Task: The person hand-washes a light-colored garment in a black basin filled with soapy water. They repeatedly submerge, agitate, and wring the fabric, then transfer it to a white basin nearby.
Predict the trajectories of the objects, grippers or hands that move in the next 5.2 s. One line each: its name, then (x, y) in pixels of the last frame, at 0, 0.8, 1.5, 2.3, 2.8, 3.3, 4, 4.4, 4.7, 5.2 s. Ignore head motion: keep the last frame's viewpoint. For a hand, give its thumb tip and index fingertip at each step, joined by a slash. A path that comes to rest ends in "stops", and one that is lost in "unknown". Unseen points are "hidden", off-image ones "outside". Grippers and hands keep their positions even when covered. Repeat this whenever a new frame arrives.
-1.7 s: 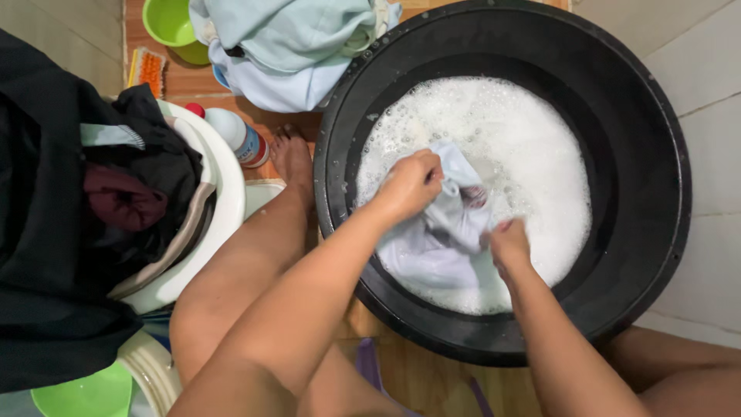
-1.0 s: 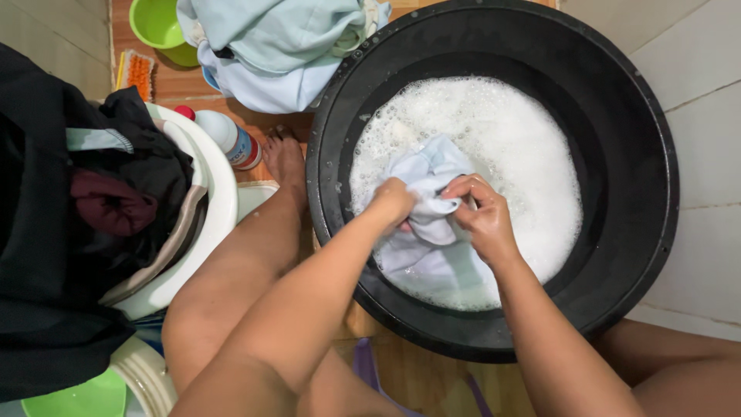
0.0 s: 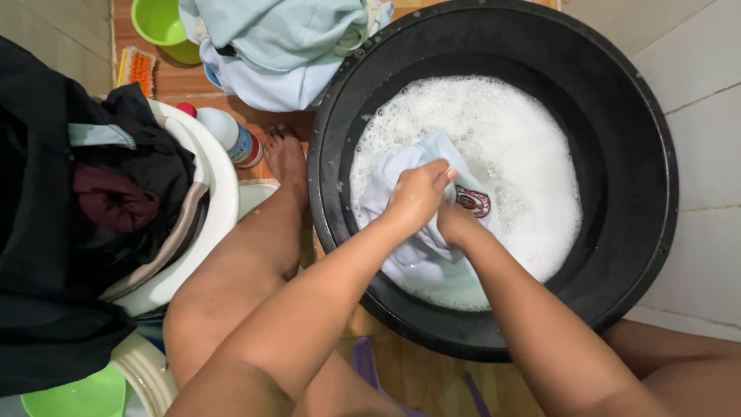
light blue shirt: (423, 208) (434, 214) (436, 206) (435, 208) (424, 205) (420, 205) (441, 211) (463, 231) (474, 220) (460, 206)
small cream soap bar: hidden (500, 207) (489, 226) (478, 243) hidden hidden (522, 214) (550, 240) (573, 261) (552, 259)
left hand: (451, 169)/(443, 177) (459, 183)/(459, 182) (428, 153)/(437, 154) (421, 168)/(432, 161) (448, 184)/(442, 170) (449, 210)/(441, 196) (431, 167)/(421, 142) (503, 157)/(500, 173) (469, 174)/(476, 171) (452, 170)/(457, 161)
right hand: (431, 216)/(434, 212) (504, 153)/(512, 144) (474, 179)/(475, 176) (466, 190)/(461, 192) (437, 212)/(438, 204) (447, 220)/(454, 216) (514, 155)/(512, 152) (525, 195)/(525, 186) (526, 189)/(521, 175) (499, 202)/(492, 193)

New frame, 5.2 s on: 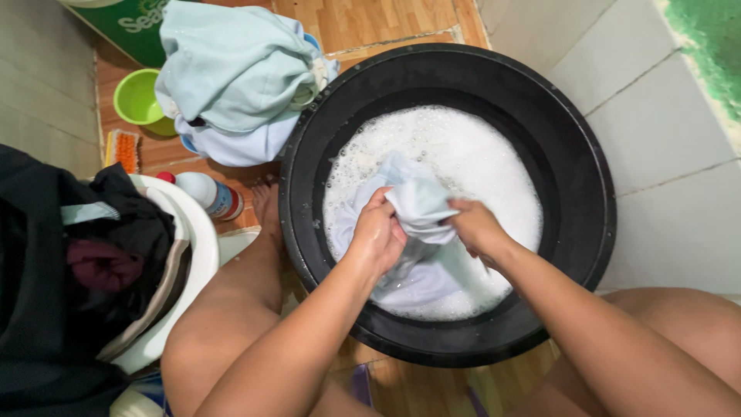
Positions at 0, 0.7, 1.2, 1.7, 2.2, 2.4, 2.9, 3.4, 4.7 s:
light blue shirt: (415, 226) (414, 232) (403, 229) (404, 232) (383, 217) (381, 218) (387, 217) (397, 215) (388, 216)
small cream soap bar: (494, 257) (482, 259) (499, 262) (484, 233) hidden hidden hidden hidden hidden
left hand: (399, 197)/(402, 188) (396, 195)/(415, 197) (378, 187)/(387, 188) (430, 204)/(400, 159) (389, 175)/(413, 175) (392, 182)/(414, 179) (386, 186)/(406, 189) (395, 189)/(409, 197) (402, 204)/(422, 204)
right hand: (447, 217)/(442, 210) (438, 208)/(438, 215) (427, 247)/(432, 236) (448, 196)/(442, 193) (408, 166)/(405, 156) (406, 175)/(393, 166) (400, 194)/(394, 188) (410, 197)/(397, 191) (417, 189)/(405, 190)

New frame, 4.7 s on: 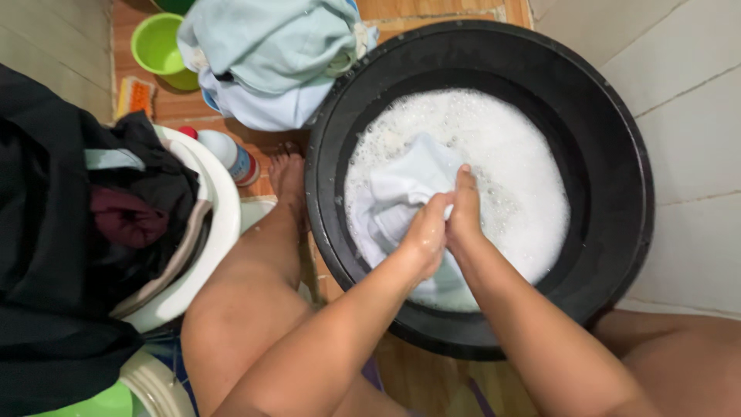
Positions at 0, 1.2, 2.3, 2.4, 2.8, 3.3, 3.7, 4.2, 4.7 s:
light blue shirt: (415, 203) (425, 224) (410, 219) (412, 202) (410, 209) (416, 217) (412, 209) (415, 221) (414, 219)
left hand: (432, 192)/(450, 195) (411, 163)/(401, 156) (410, 181)/(421, 178) (407, 190)/(424, 189) (418, 181)/(429, 192) (391, 166)/(381, 158) (403, 186)/(418, 182) (437, 179)/(423, 186) (390, 188)/(394, 175)
right hand: (450, 179)/(434, 177) (443, 198)/(444, 176) (438, 187)/(441, 174) (411, 195)/(408, 193) (431, 179)/(427, 176) (429, 212)/(443, 202) (415, 170)/(420, 194) (432, 175)/(429, 169) (409, 205)/(410, 179)

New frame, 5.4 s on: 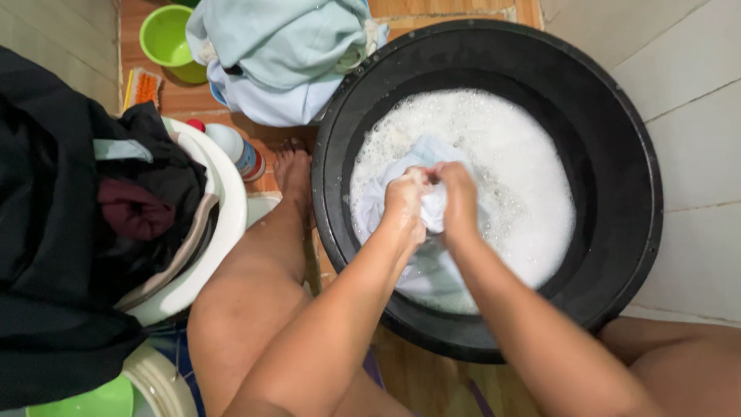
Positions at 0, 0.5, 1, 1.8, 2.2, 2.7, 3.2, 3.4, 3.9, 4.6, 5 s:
left hand: (419, 172)/(426, 175) (454, 165)/(458, 179) (408, 182)/(419, 178) (424, 181)/(437, 186) (406, 179)/(426, 175) (426, 179)/(443, 179) (425, 175)/(434, 173) (445, 177)/(441, 170) (444, 175)/(440, 161) (392, 131)/(389, 121) (391, 168)/(382, 148)
right hand: (432, 166)/(426, 170) (476, 146)/(486, 142) (407, 210)/(412, 194) (424, 185)/(426, 182) (413, 201)/(411, 179) (439, 151)/(435, 174) (439, 149)/(426, 162) (494, 123)/(483, 151) (469, 166)/(463, 151) (426, 146)/(423, 142) (409, 154)/(398, 138)

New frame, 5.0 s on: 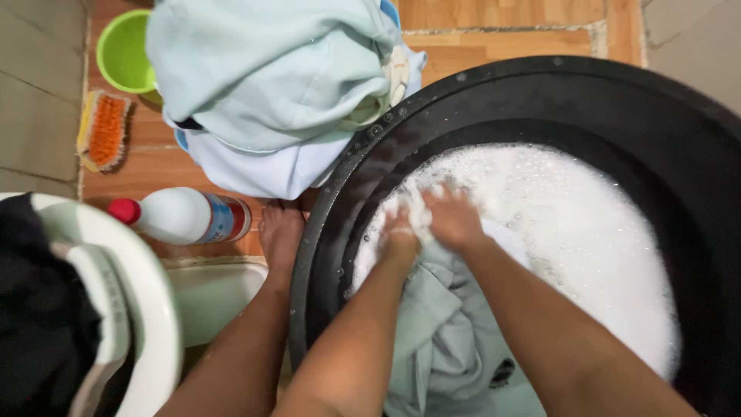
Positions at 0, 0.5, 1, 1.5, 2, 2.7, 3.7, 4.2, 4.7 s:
light blue shirt: (446, 319) (450, 330) (458, 351) (454, 336) (463, 337) (528, 338) (514, 332) (477, 233) (413, 260)
left hand: (414, 231)/(404, 203) (421, 232)/(413, 219) (404, 272)/(403, 248) (426, 232)/(414, 229) (448, 285)/(429, 259) (413, 312)/(409, 285) (470, 329)/(466, 326) (496, 227)/(510, 225) (457, 302)/(478, 275)
right hand: (439, 219)/(426, 196) (436, 232)/(431, 222) (451, 255)/(437, 237) (474, 237)/(477, 237) (465, 248)/(468, 231) (507, 259)/(499, 228) (541, 331)/(542, 323) (557, 302)/(549, 298) (500, 328)/(509, 294)

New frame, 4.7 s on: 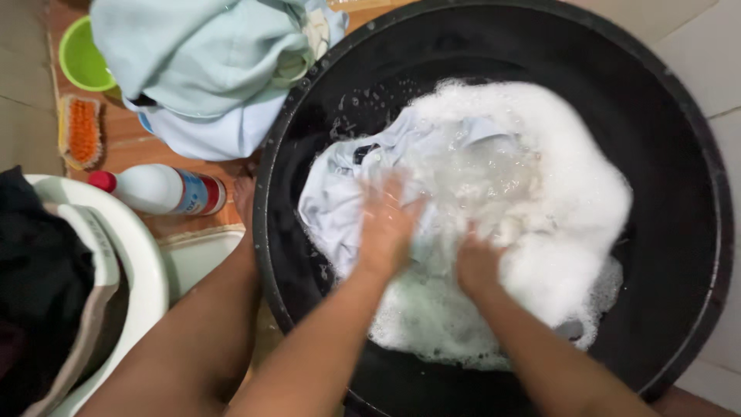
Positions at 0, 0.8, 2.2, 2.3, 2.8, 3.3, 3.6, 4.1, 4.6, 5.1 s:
light blue shirt: (365, 197) (354, 177) (378, 223) (376, 222) (387, 220) (422, 237) (415, 227) (404, 244) (412, 265) (421, 240)
left hand: (402, 222)/(416, 195) (397, 296)/(396, 283) (395, 171)/(396, 160) (395, 172)/(392, 161) (394, 218)/(387, 205) (445, 198)/(441, 193) (413, 204)/(407, 189) (387, 232)/(382, 207) (426, 226)/(416, 205) (461, 228)/(450, 210)
right hand: (460, 251)/(465, 221) (423, 311)/(420, 287) (470, 157)/(472, 143) (473, 147)/(474, 134) (467, 182)/(475, 174) (470, 217)/(458, 200) (485, 235)/(486, 216) (489, 235)/(496, 218) (544, 263)/(566, 249) (479, 226)/(492, 224)

